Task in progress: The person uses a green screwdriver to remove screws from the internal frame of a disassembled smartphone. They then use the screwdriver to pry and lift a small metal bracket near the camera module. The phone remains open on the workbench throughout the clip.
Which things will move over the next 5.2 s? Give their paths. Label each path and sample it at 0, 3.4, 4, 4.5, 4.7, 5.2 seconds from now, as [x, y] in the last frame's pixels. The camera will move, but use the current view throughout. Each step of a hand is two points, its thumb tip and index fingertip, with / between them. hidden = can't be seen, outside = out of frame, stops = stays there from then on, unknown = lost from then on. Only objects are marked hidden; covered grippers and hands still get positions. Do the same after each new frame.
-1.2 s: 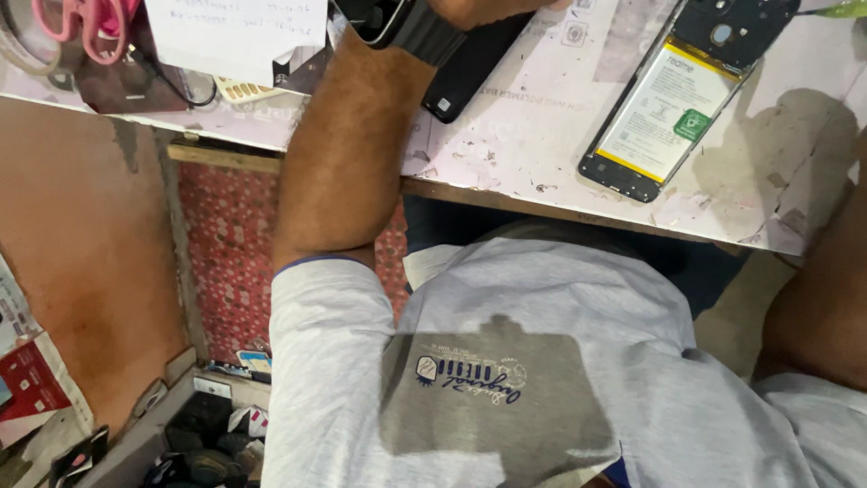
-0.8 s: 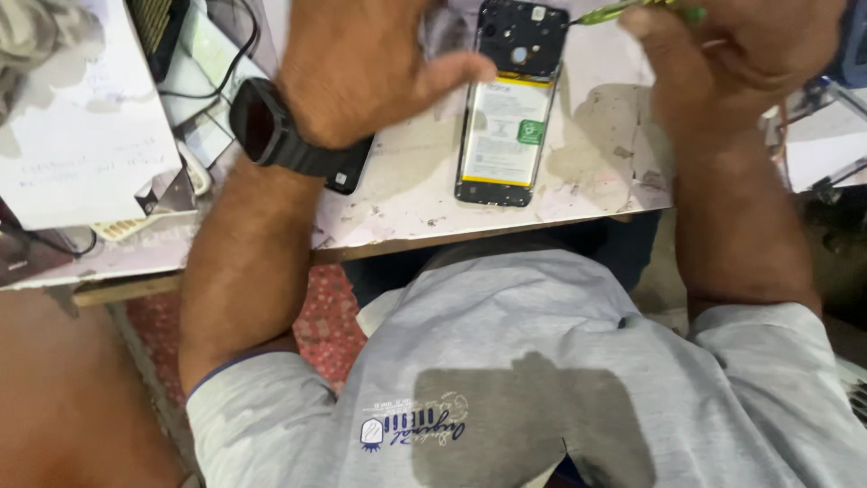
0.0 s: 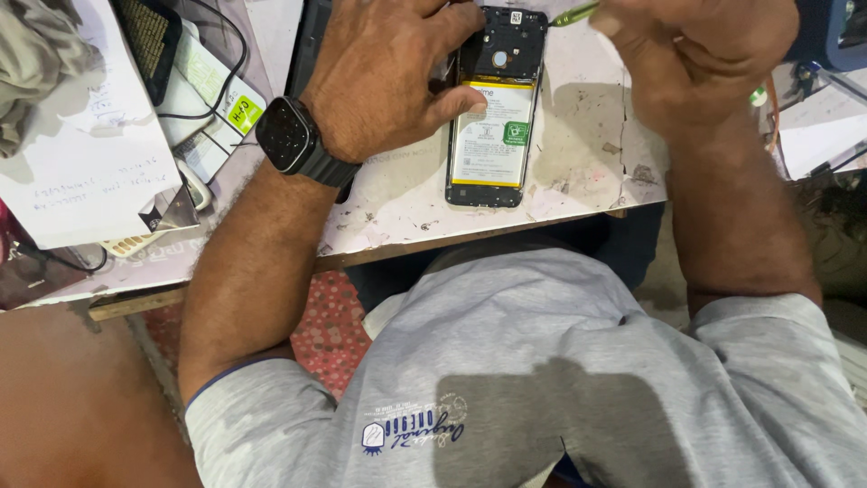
green screwdriver: [585, 12] hidden [562, 21] [571, 18] [574, 11] [579, 7]

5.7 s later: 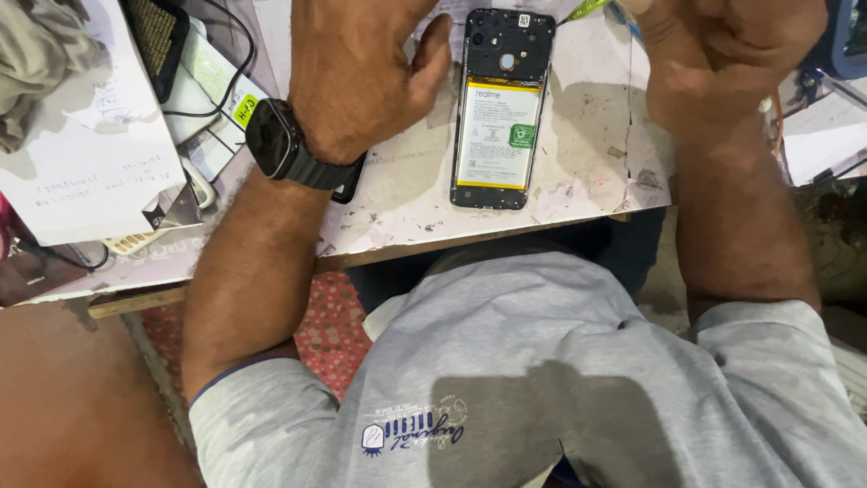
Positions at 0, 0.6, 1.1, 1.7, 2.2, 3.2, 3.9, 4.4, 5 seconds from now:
green screwdriver: [591, 7] [593, 9] [614, 22] [613, 23] [605, 16] outside outside stops
left hand: [435, 28]/[434, 8] [434, 34]/[436, 15] [505, 99]/[492, 65] [470, 71]/[464, 71] [326, 93]/[325, 105] [392, 38]/[398, 43] [474, 67]/[465, 21] [474, 66]/[464, 25] [474, 66]/[459, 27]
right hand: outside/[682, 44] outside/[676, 40] [634, 13]/[667, 41] [640, 11]/[669, 17] unknown

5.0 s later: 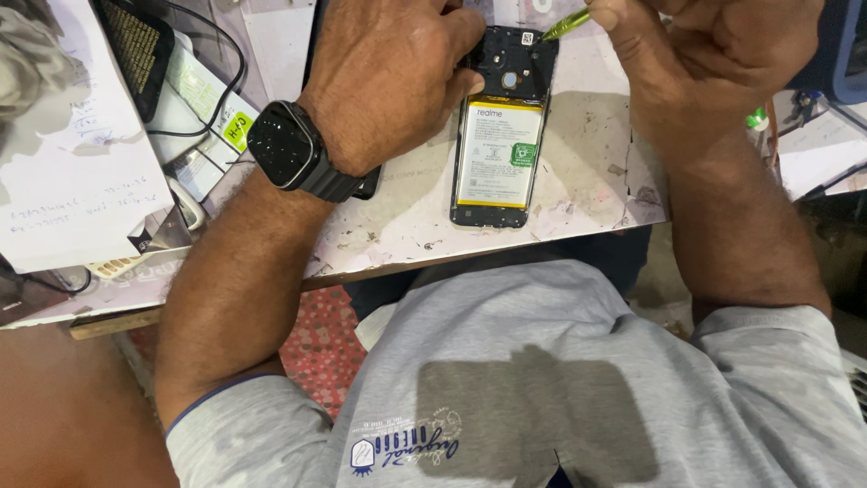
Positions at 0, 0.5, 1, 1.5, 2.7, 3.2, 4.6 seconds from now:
green screwdriver: [576, 20] [585, 29] [564, 34] [571, 19] [574, 23] [573, 20] [560, 39]
right hand: [608, 5]/[665, 51] [585, 35]/[613, 8] [573, 44]/[597, 30] [604, 36]/[625, 38] [604, 30]/[642, 48] [602, 31]/[628, 31] [582, 43]/[600, 49]

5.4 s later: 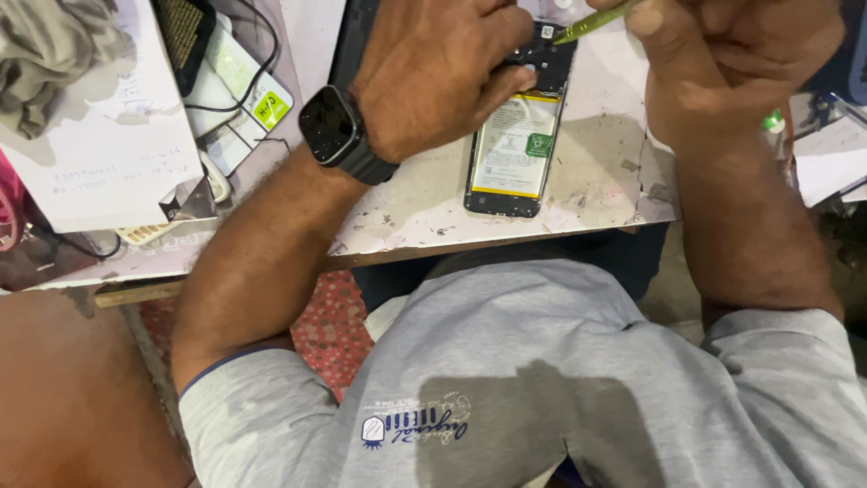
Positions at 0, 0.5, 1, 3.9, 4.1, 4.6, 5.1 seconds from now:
left hand: [522, 82]/[506, 51] [373, 84]/[362, 79] [469, 55]/[454, 17] [505, 78]/[506, 33] [504, 79]/[501, 36] stops

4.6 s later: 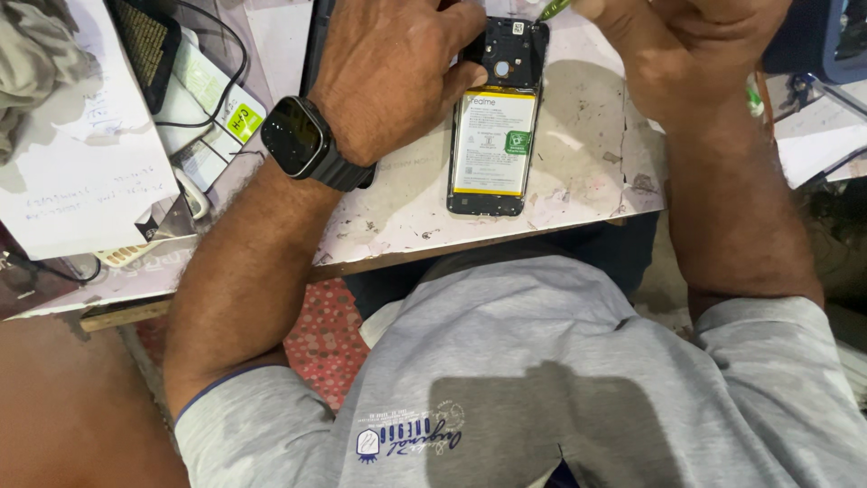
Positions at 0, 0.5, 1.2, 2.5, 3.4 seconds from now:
green screwdriver: [557, 7] [566, 1] [571, 1] outside outside
right hand: outside/[618, 18] outside outside outside/[610, 2] outside/[629, 35]

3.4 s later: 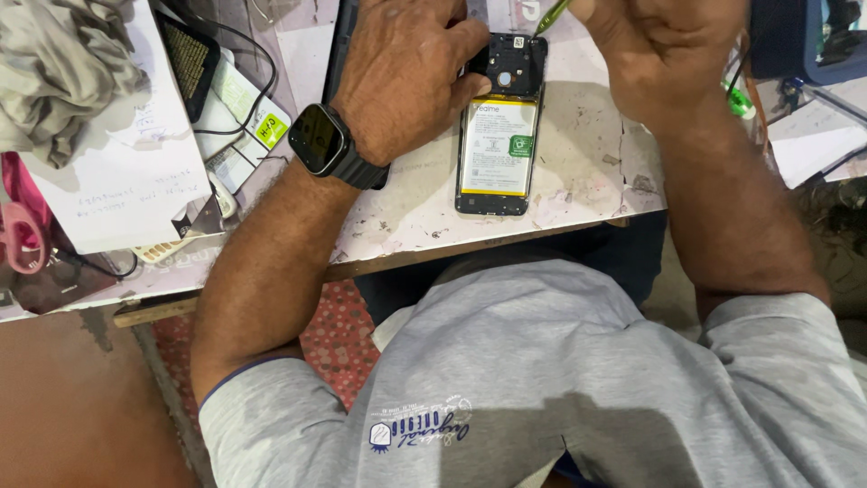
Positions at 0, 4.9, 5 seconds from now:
green screwdriver: [554, 14] [575, 3] outside
right hand: [581, 6]/[618, 44] outside outside

